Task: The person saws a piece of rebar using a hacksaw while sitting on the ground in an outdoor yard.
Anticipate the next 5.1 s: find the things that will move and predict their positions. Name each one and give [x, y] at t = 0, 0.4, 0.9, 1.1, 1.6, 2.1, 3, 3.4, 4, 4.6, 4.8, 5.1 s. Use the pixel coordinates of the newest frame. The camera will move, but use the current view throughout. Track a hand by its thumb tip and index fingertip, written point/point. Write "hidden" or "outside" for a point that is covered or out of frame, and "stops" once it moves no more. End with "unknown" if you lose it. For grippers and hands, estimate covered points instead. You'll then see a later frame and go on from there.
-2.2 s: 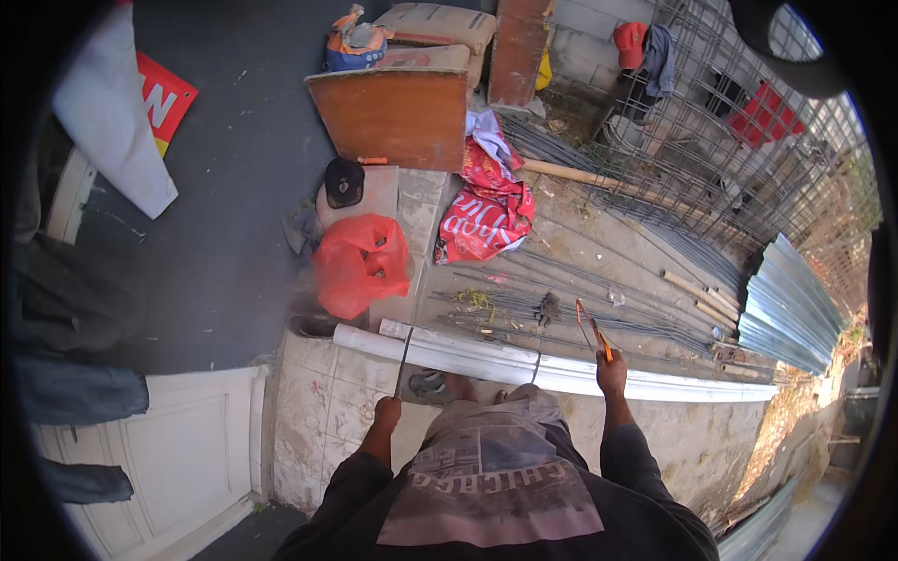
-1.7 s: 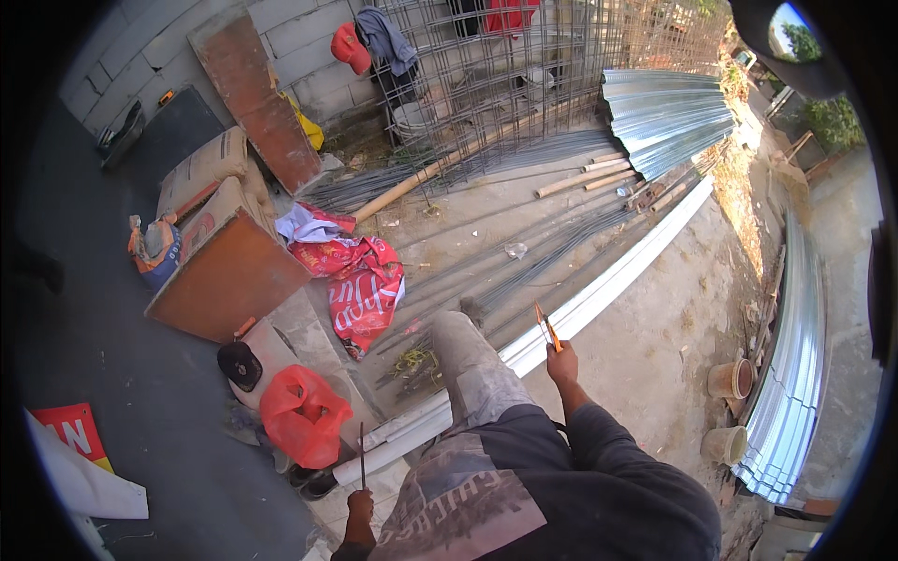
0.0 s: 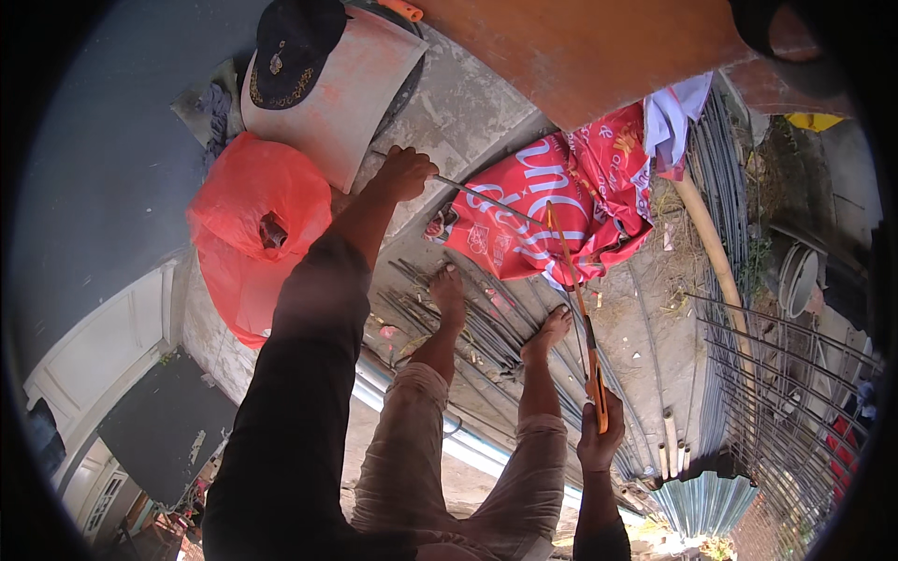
orange hacksaw: [586, 323] [598, 326] [550, 293] [558, 294] [550, 294] [521, 328] [535, 286] [486, 278] [501, 292] [492, 283] [501, 295] [546, 368]
short piece of steel rebar: [460, 188] [422, 198] [470, 210] [455, 203] [449, 187] [428, 218] [434, 228] [433, 238] [422, 233] stops
left hand: [423, 179]/[428, 178] [414, 186]/[393, 180] [458, 207]/[449, 192] [434, 196]/[430, 183] [400, 183]/[407, 178] [386, 240]/[373, 210] [399, 195]/[387, 185] [405, 179]/[401, 177] stops
right hand: [593, 408]/[600, 390] [602, 399]/[606, 384] [556, 362]/[561, 350] [562, 373]/[567, 361] [550, 372]/[557, 361] [527, 385]/[539, 368] [531, 355]/[537, 347] [497, 343]/[506, 329] [511, 348]/[512, 345] [501, 349]/[508, 335] [507, 352]/[509, 345] [542, 432]/[550, 416]

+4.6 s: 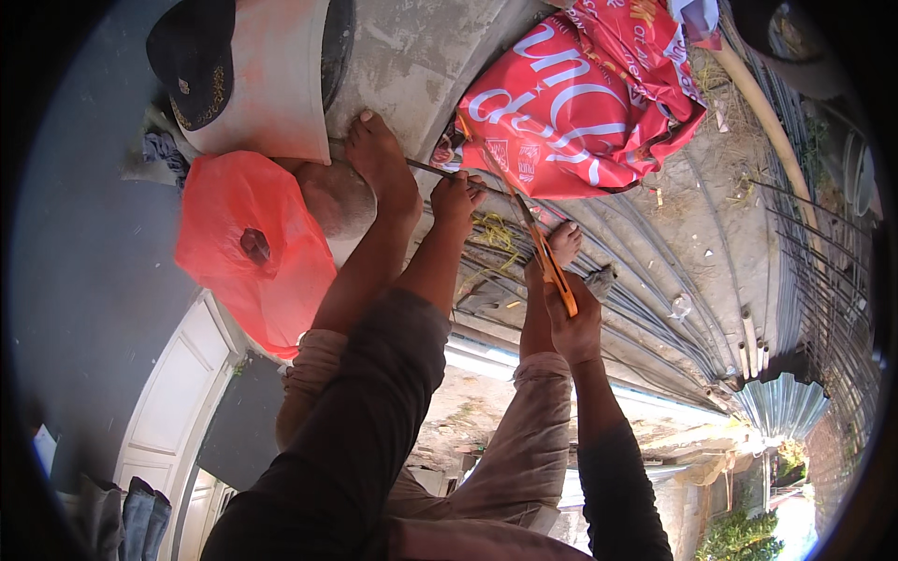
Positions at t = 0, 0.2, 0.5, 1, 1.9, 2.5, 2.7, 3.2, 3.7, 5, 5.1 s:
orange hacksaw: [525, 213] [539, 228] [610, 306] [655, 368] [595, 470] [410, 454] [401, 474] [418, 498] [479, 504] [546, 483] [570, 485]
short piece of steel rebar: [425, 167] [435, 167] [430, 165] [532, 169] [681, 390] [692, 413] [659, 427] [625, 403] hidden [623, 457] [642, 443]
left hand: [378, 121]/[377, 121] [379, 118]/[383, 119] [382, 121]/[378, 123] [604, 192]/[606, 174] [796, 441]/[770, 452] [753, 485]/[734, 484] [719, 495]/[697, 496] [668, 459]/[649, 466] [565, 496]/[556, 494] [621, 472]/[621, 467] [631, 460]/[635, 455]
right hand: [552, 295]/[558, 274] [559, 298]/[560, 287] [612, 384]/[620, 362] [642, 425]/[644, 420] [576, 475]/[565, 463] [412, 457]/[402, 447] [394, 475]/[385, 463] [417, 499]/[409, 488] [469, 504]/[463, 497] [548, 484]/[541, 480] [565, 487]/[559, 483]

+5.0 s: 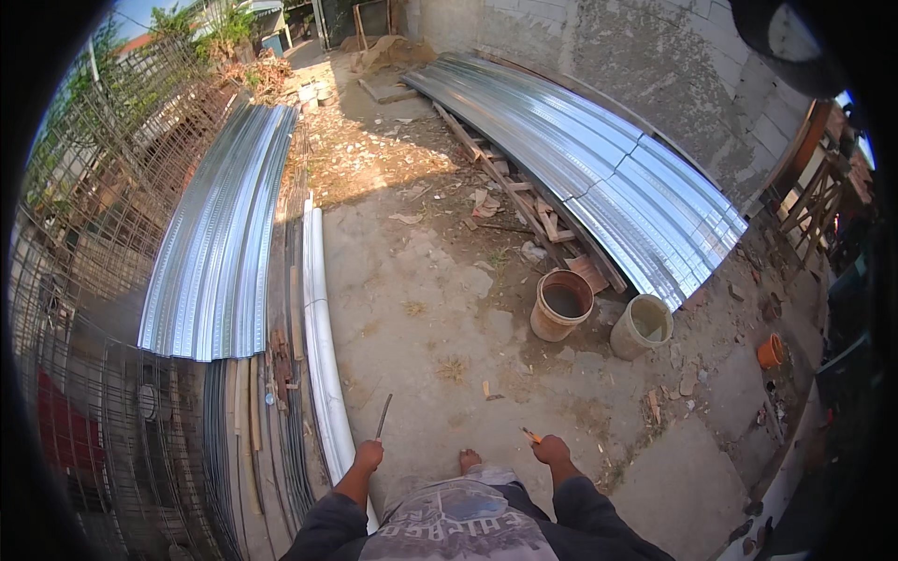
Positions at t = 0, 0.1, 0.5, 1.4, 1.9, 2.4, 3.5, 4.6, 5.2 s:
orange hacksaw: [532, 436] [493, 393] [470, 327] [400, 166] [389, 173] [374, 139] [364, 111] [350, 92] [353, 75]
short piece of steel rebar: [382, 424] [344, 461] [323, 384] [305, 257] [305, 192] [308, 152] [319, 95] [328, 79] [336, 84]
left hand: [373, 444]/[373, 455] [352, 484]/[346, 488] [331, 450]/[331, 453] [303, 261]/[302, 267] [313, 153]/[312, 159] [307, 154]/[307, 156] [322, 95]/[321, 97] [330, 77]/[330, 79] [337, 83]/[337, 85]
right hand: [524, 445]/[537, 448] [500, 405]/[513, 407] [470, 335]/[481, 340] [398, 167]/[406, 170] [399, 167]/[405, 171] [376, 135]/[381, 138] [365, 109]/[370, 110] [351, 90]/[352, 92] [349, 75]/[350, 77]

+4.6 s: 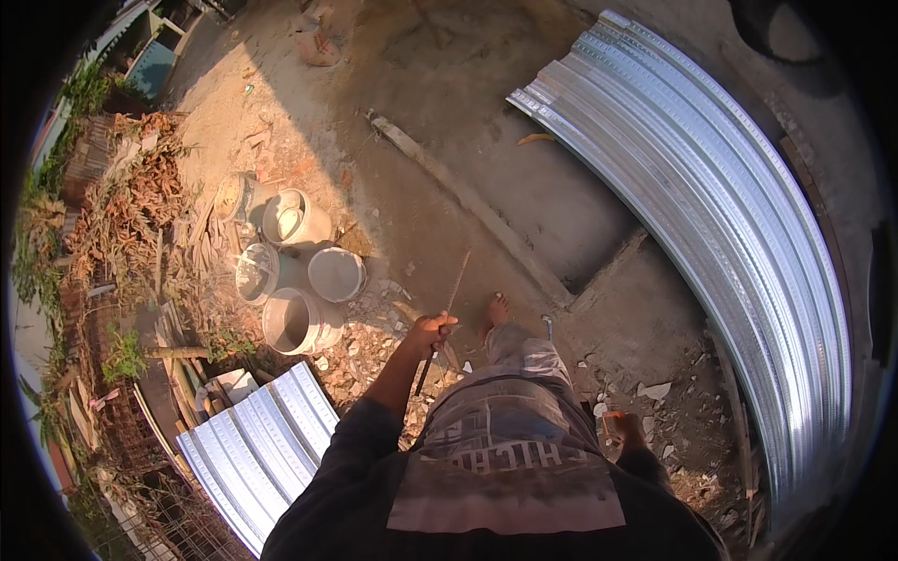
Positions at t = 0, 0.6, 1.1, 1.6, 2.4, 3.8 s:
orange hacksaw: [612, 415] [532, 224] [514, 214] [512, 219] [515, 211] [515, 208]
short piece of steel rebar: [443, 323] [445, 254] [467, 215] [463, 182] [498, 172] [495, 169]
left hand: [448, 309]/[457, 320] [451, 252]/[453, 258] [474, 211]/[476, 215] [465, 183]/[467, 184] [501, 159]/[502, 169] [488, 148]/[499, 159]
right hand: [615, 412]/[617, 414] [535, 251]/[540, 259] [509, 240]/[512, 244] [507, 246]/[501, 251] [505, 238]/[500, 246] [503, 234]/[497, 243]

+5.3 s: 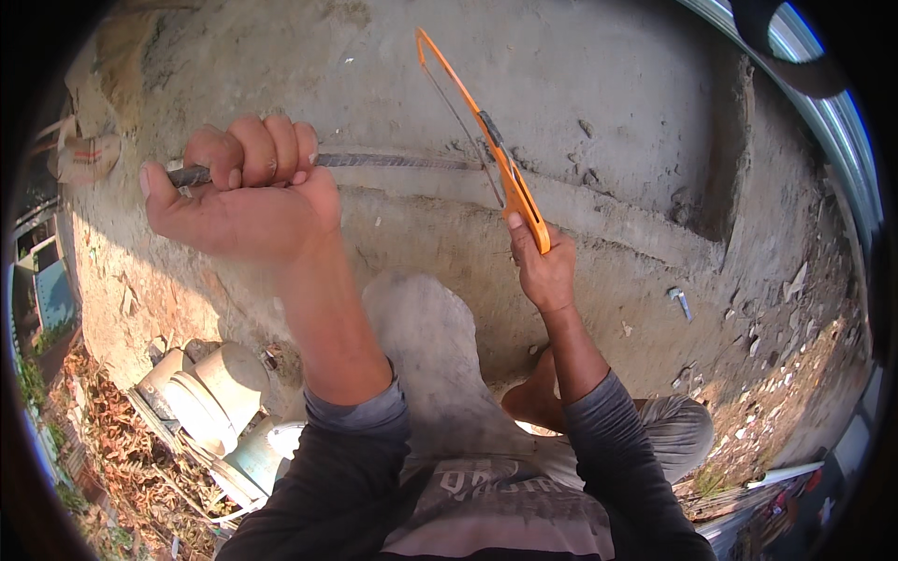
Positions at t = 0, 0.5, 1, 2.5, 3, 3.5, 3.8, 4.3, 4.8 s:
orange hacksaw: [488, 137] [493, 145] [515, 188] [476, 112] [484, 137] [498, 177] [470, 139] [463, 140] [505, 133]
short piece of steel rebar: [344, 160] [345, 162] [350, 145] [351, 137] [381, 157] [384, 147] [392, 156] [377, 154] [365, 159]
left hand: [150, 169]/[223, 185] [156, 158]/[262, 174] [148, 129]/[245, 148] [174, 99]/[262, 134] [180, 124]/[262, 159] [177, 112]/[254, 147] [162, 142]/[205, 168] [154, 136]/[191, 178] [157, 157]/[187, 180]
right hand: [516, 229]/[512, 241] [522, 232]/[515, 245] [538, 272]/[535, 290] [509, 194]/[508, 206] [514, 224]/[515, 215] [519, 258]/[523, 240] [487, 215]/[500, 192] [496, 217]/[508, 191] [528, 209]/[517, 233]

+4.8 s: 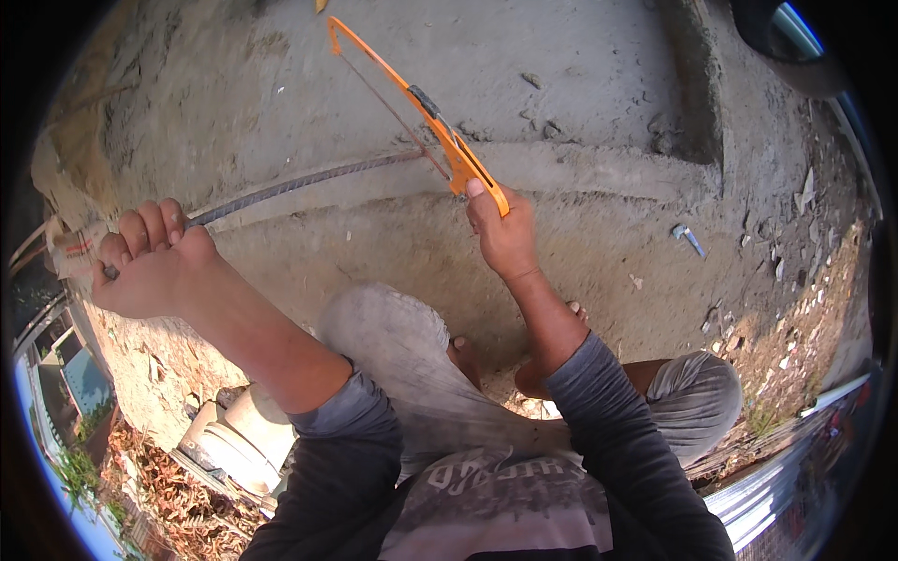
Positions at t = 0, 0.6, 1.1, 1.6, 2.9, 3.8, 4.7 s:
orange hacksaw: [425, 112] [420, 118] [422, 122] [422, 96] [424, 108] [427, 131] [400, 102]
short piece of steel rebar: [278, 189] [274, 188] [261, 191] hidden [261, 190] [268, 189] [267, 210]
right hand: [472, 183]/[474, 212] [473, 189]/[475, 175] [470, 186]/[477, 209] [473, 171]/[476, 205] [474, 179]/[480, 216] [480, 198]/[487, 233] [448, 181]/[448, 194]

